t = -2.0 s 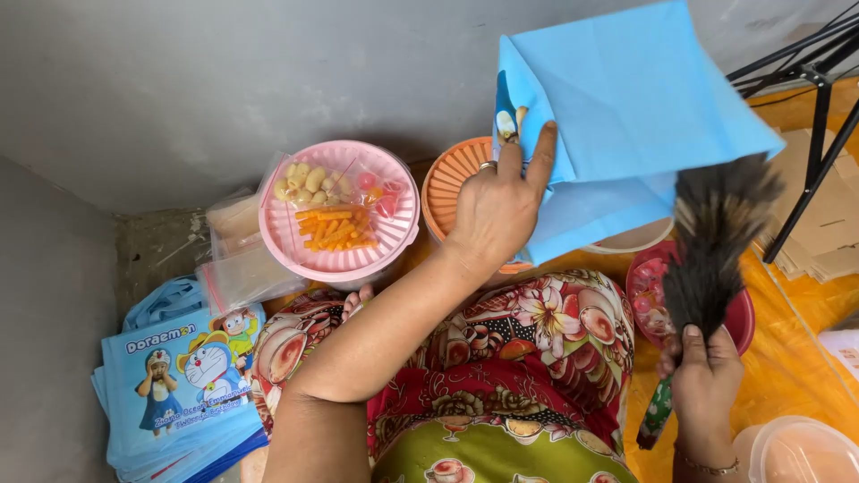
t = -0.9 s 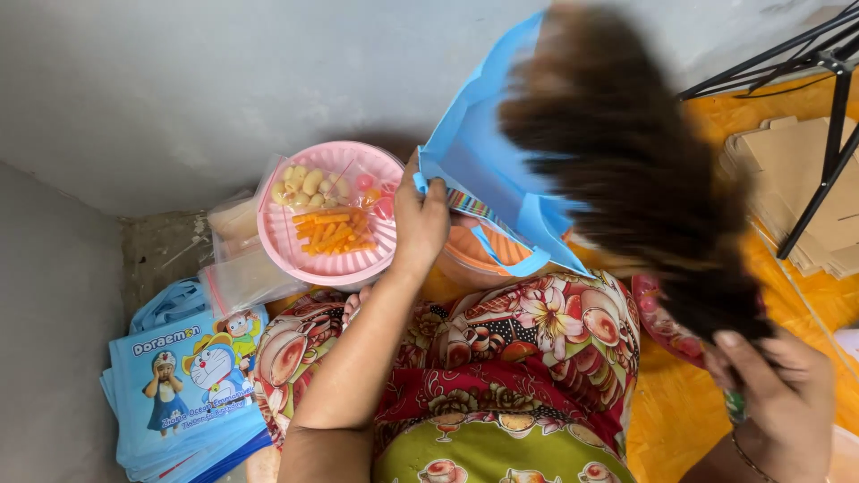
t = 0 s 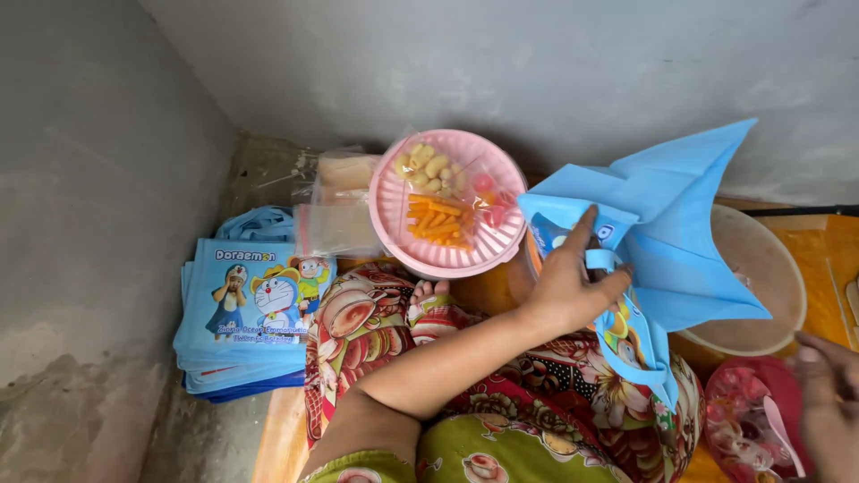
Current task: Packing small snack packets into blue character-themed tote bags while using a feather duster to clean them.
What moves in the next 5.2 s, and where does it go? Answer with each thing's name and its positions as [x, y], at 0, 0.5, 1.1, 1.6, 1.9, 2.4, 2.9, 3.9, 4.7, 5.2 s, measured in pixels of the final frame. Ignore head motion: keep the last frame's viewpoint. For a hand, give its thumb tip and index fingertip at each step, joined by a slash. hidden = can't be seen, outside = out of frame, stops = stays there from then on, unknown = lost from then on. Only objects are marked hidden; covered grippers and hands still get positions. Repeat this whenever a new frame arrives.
blue Doraemon tote bag: [644, 248] [624, 242] [603, 243] [621, 244] [611, 246] [600, 245] [593, 249] [593, 255] [605, 274] [608, 250]
packet of orange snack sticks: [438, 221] [438, 221] [419, 221] [710, 231] [648, 204] hidden hidden [584, 210] [574, 217] [576, 214]
packet of pale puffed snacks: [428, 169] [428, 169] [428, 169] [428, 169] [428, 169] [428, 169] [428, 169] [651, 195] [541, 231] [543, 235]
packet of pink and orange jellies: [490, 200] [490, 200] [490, 200] [490, 200] [490, 200] [490, 200] [490, 200] [490, 200] [490, 200] [457, 187]
left hand: [627, 270]/[589, 205] [614, 294]/[585, 247] [600, 306]/[598, 279] [569, 258]/[563, 212] [560, 273]/[548, 225] [557, 274]/[545, 229] [562, 268]/[543, 225] [538, 243]/[534, 215] [533, 288]/[514, 232] [536, 290]/[517, 246]
right hand: [811, 347]/[802, 333] [498, 202]/[491, 179] [421, 247]/[428, 209] [712, 256]/[695, 209] [619, 215]/[659, 188] [595, 235]/[598, 227] [576, 207]/[583, 227] [603, 261]/[634, 128] [575, 245]/[587, 218] [462, 222]/[473, 177]

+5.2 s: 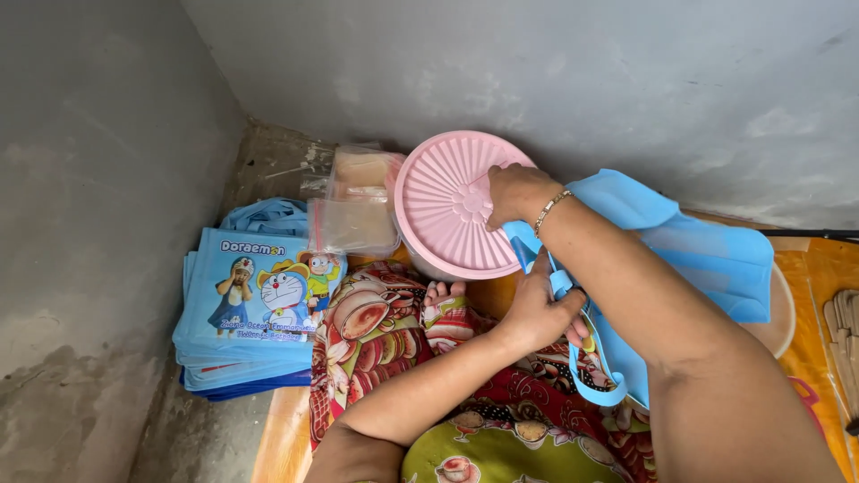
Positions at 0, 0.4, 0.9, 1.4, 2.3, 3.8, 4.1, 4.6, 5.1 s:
blue Doraemon tote bag: [651, 262] [659, 274] [658, 263] [669, 271] [671, 273] [674, 258] [678, 255] [663, 259] [752, 210]
packet of orange snack sticks: [621, 225] [622, 223] [625, 220] [685, 231] [688, 223] [655, 216] [664, 213] [654, 225] [732, 216]
packet of pale puffed snacks: [583, 244] [582, 247] [590, 243] [625, 244] [626, 239] [615, 236] [627, 220] [610, 226] [685, 207]
packet of pink and orange jellies: [483, 192] [514, 158] [634, 273] [666, 253] [678, 250] [668, 247] [672, 247] [652, 250] hidden
Vit water cup: hidden hidden hidden hidden [688, 319] [621, 284] [662, 279] [636, 282] hidden
left hand: [579, 298]/[553, 254] [583, 296]/[557, 252] [583, 277]/[552, 212] [630, 312]/[551, 231] [607, 301]/[596, 259] [616, 284]/[573, 205] [642, 271]/[556, 205] [604, 283]/[592, 292] [656, 161]/[657, 167]
right hand: [488, 227]/[499, 183] [510, 162]/[513, 139] [619, 287]/[627, 257] [670, 284]/[674, 256] [696, 313]/[710, 304] [651, 293]/[629, 270] [682, 261]/[674, 254] [741, 225]/[794, 248] [825, 219]/outside

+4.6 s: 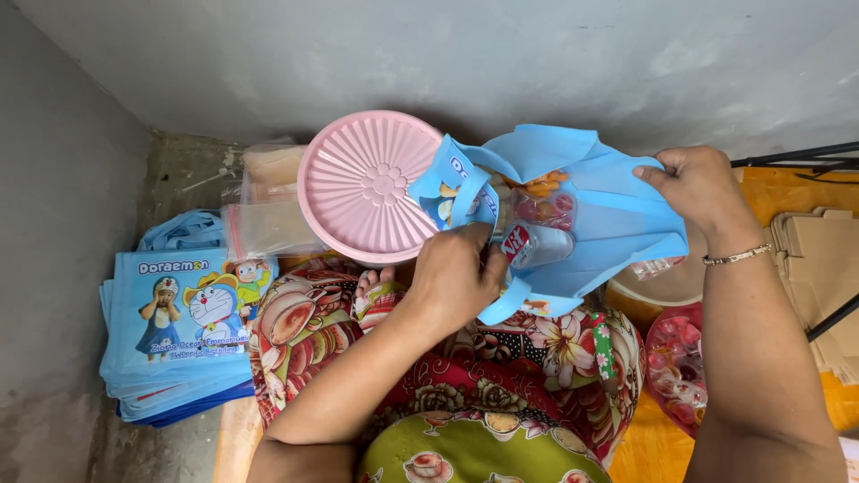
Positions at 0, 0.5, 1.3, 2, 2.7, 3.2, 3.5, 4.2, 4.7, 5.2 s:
blue Doraemon tote bag: [557, 217] [618, 155] [597, 165] [585, 170] [627, 187] [611, 195] [610, 187] [584, 191] [598, 189] [570, 174]
packet of orange snack sticks: [544, 184] [601, 164] [604, 158] [602, 162] hidden hidden hidden hidden hidden hidden
packet of pale puffed snacks: [501, 192] [551, 162] hidden hidden hidden hidden hidden hidden hidden hidden
left hand: [491, 252]/[481, 263] [506, 119]/[500, 126] [590, 170]/[544, 154] [538, 254]/[517, 200] [549, 244]/[555, 241] [537, 189]/[524, 191] [526, 196]/[531, 204] [529, 220]/[496, 211] [523, 221]/[502, 220] [490, 222]/[479, 223]
right hand: [638, 170]/[686, 186] [703, 152]/[748, 182] [699, 216]/[705, 181] [589, 255]/[605, 250] [564, 266]/[561, 260] [583, 267]/[581, 249] [558, 251]/[560, 233] [515, 288]/[559, 279] [530, 246]/[543, 274] [520, 270]/[548, 294]

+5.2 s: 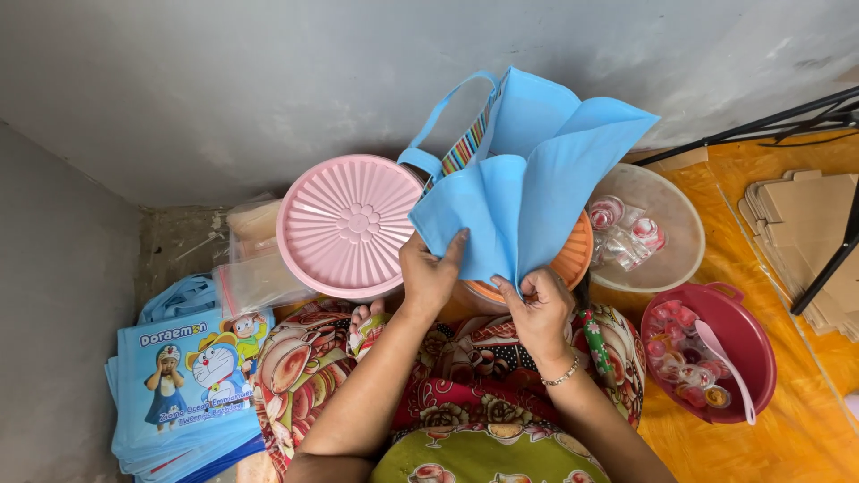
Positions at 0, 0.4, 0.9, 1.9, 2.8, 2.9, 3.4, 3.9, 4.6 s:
blue Doraemon tote bag: [523, 181] [515, 194] [528, 188] [516, 186] [527, 211] [528, 212] [543, 228] [534, 251] [542, 256]
left hand: [459, 238]/[449, 240] [478, 255]/[444, 226] [464, 244]/[457, 252] [478, 244]/[494, 242] [466, 217]/[460, 247] [471, 211]/[466, 243] [474, 202]/[475, 225] [433, 277]/[467, 275] [430, 304]/[488, 287]
right hand: [496, 278]/[526, 296] [519, 282]/[547, 294] [507, 266]/[529, 280] [469, 296]/[473, 302] [573, 237]/[596, 190] [567, 218]/[577, 197] [622, 253]/[623, 221] [619, 292]/[614, 293] [551, 311]/[531, 279]

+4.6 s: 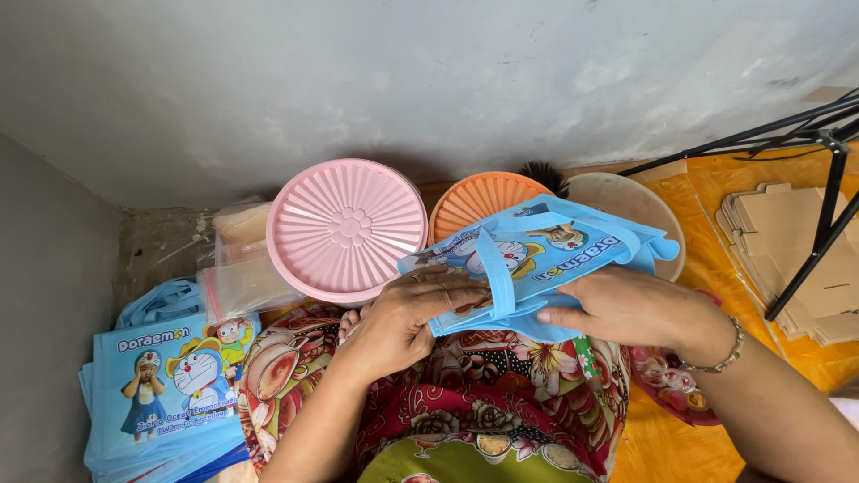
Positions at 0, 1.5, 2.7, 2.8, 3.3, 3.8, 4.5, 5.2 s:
blue Doraemon tote bag: [537, 266] [530, 268] [519, 269] [517, 273] [528, 279] [518, 276] [519, 274] [526, 265]
left hand: [428, 312]/[486, 295] [435, 291]/[452, 280] [653, 231]/[563, 192] [647, 235]/[577, 207] [589, 229]/[580, 240] [584, 213]/[576, 224] [585, 208]/[592, 216] [537, 250]/[538, 230]
right hand: [545, 320]/[525, 288] [593, 354]/[617, 280] [589, 291]/[589, 281] [579, 294]/[587, 278] [586, 247]/[589, 242] [586, 262]/[600, 250] [598, 226]/[624, 210] [597, 227]/[619, 212]

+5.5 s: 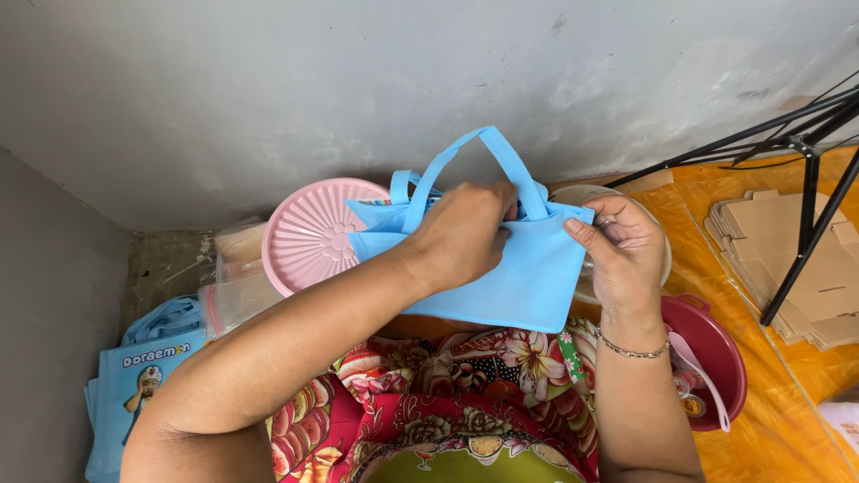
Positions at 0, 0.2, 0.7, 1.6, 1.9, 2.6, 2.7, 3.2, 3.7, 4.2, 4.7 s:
blue Doraemon tote bag: [490, 262] [491, 252] [484, 245] [509, 219] [520, 206] [518, 228] [518, 219] [531, 187] [523, 186] [531, 198] [521, 204]
feather duster: [569, 353] [569, 353] [569, 353] [569, 353] [569, 353] [561, 305] [559, 300] [473, 261] [452, 248] [511, 238] [623, 271]
left hand: [498, 230]/[503, 222] [509, 226]/[502, 171] [393, 238]/[376, 209] [463, 203]/[414, 168] [467, 182]/[459, 174] [479, 181]/[460, 199] [467, 173]/[450, 194] [435, 204]/[448, 199] [433, 192]/[440, 197] [487, 222]/[471, 210] [459, 187]/[465, 198]
right hand: [565, 225]/[585, 211] [570, 219]/[590, 203] [589, 212]/[597, 198] [592, 164]/[603, 145] [612, 152]/[628, 135] [542, 333]/[562, 322] [547, 327]/[558, 320] [534, 367]/[536, 330] [518, 367]/[520, 331] [540, 356]/[538, 322] [592, 348]/[609, 308]

